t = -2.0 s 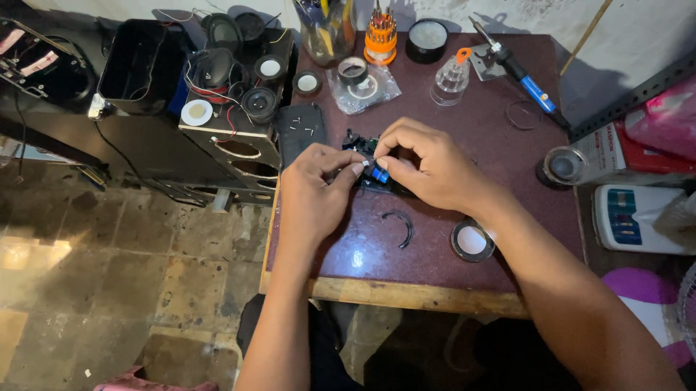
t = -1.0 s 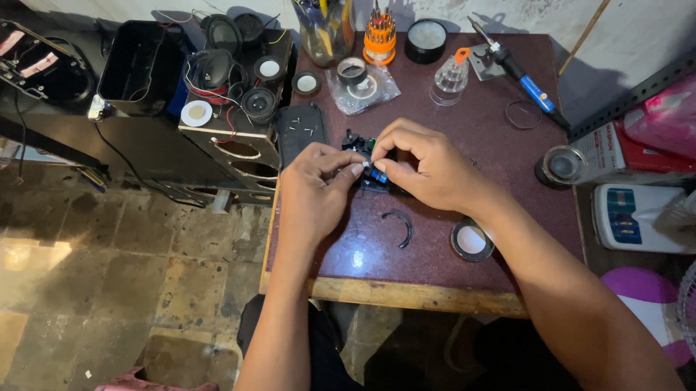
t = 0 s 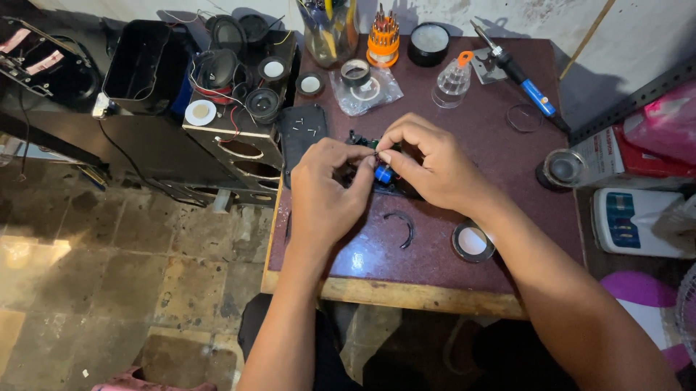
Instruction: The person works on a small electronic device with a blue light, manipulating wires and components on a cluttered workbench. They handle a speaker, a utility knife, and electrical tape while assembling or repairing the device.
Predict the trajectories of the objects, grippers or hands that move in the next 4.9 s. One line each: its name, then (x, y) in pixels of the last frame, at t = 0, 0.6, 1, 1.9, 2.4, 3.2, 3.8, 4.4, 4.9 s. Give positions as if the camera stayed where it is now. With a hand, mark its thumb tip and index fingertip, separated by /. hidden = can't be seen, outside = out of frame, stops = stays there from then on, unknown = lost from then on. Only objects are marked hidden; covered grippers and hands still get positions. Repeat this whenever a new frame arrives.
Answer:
left hand: (368, 161)/(373, 151) (368, 158)/(374, 155) (366, 154)/(374, 153) (357, 155)/(363, 150) (372, 154)/(372, 147) (364, 157)/(371, 156) (364, 155)/(371, 154) (364, 154)/(370, 153) (371, 175)/(363, 165)

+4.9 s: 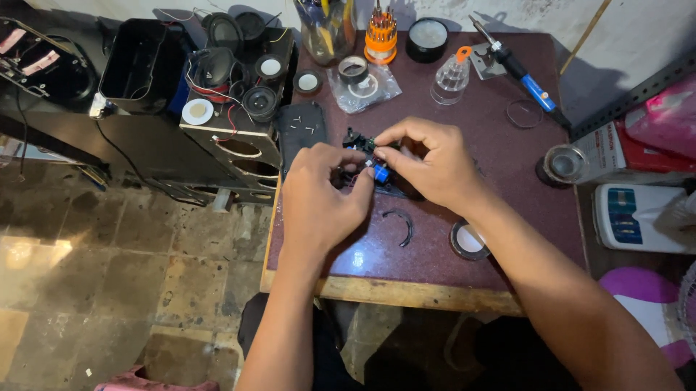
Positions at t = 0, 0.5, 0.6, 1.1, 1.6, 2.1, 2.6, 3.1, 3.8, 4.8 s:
left hand: (369, 173)/(361, 162) (361, 164)/(368, 156) (360, 161)/(370, 154) (361, 159)/(369, 154) (362, 159)/(368, 154) (362, 159)/(368, 153) (361, 159)/(369, 153) (363, 159)/(369, 154) (363, 159)/(370, 153) (370, 154)/(374, 146)
right hand: (378, 148)/(375, 140) (382, 149)/(377, 145) (384, 151)/(379, 147) (386, 155)/(383, 152) (386, 154)/(383, 151) (385, 154)/(382, 152) (386, 156)/(382, 153) (386, 155)/(381, 153) (385, 155)/(380, 156) (384, 147)/(379, 145)

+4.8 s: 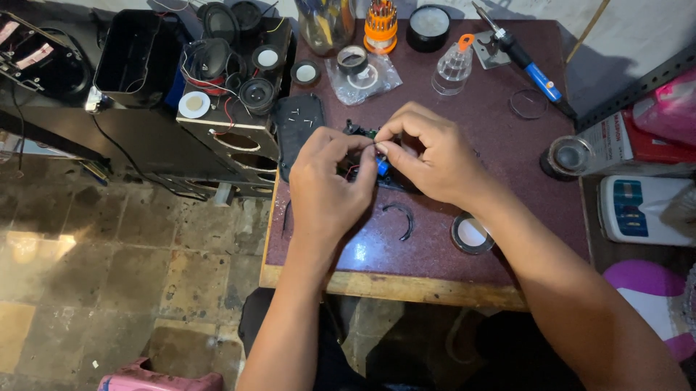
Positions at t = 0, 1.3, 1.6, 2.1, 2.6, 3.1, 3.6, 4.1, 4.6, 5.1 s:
left hand: (369, 148)/(372, 139) (370, 150)/(372, 147) (369, 151)/(369, 149) (353, 134)/(360, 129) (355, 150)/(358, 138) (368, 165)/(362, 158) (357, 153)/(368, 144) (361, 150)/(367, 145) (355, 150)/(363, 146) (361, 149)/(367, 147)

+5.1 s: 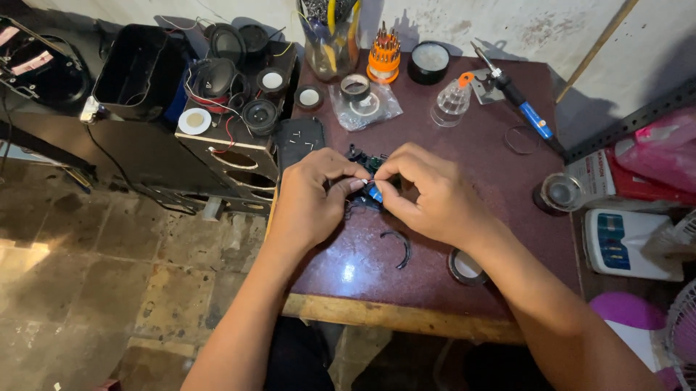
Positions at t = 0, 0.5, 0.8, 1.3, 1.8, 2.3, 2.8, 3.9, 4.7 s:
left hand: (362, 178)/(369, 176) (364, 180)/(370, 178) (364, 179)/(370, 177) (364, 180)/(371, 179) (364, 179)/(372, 179) (368, 181)/(371, 167) (370, 174)/(374, 167) (371, 191)/(374, 175) (370, 189)/(378, 173)
right hand: (380, 175)/(379, 178) (379, 178)/(376, 183) (380, 178)/(377, 183) (380, 177)/(379, 183) (379, 176)/(380, 183) (388, 163)/(385, 163) (382, 165)/(379, 165) (393, 168)/(388, 163) (402, 185)/(398, 172)

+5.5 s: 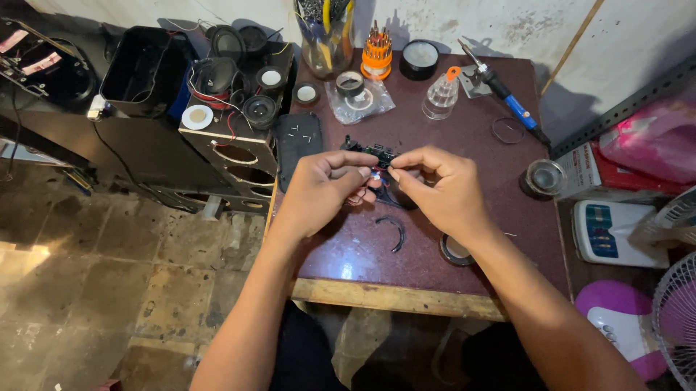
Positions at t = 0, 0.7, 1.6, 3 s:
left hand: (365, 173)/(377, 161) (372, 175)/(379, 154) (378, 180)/(375, 152) (383, 180)/(370, 144)
right hand: (396, 176)/(392, 163) (397, 170)/(388, 162) (386, 172)/(381, 173) (387, 175)/(385, 168)

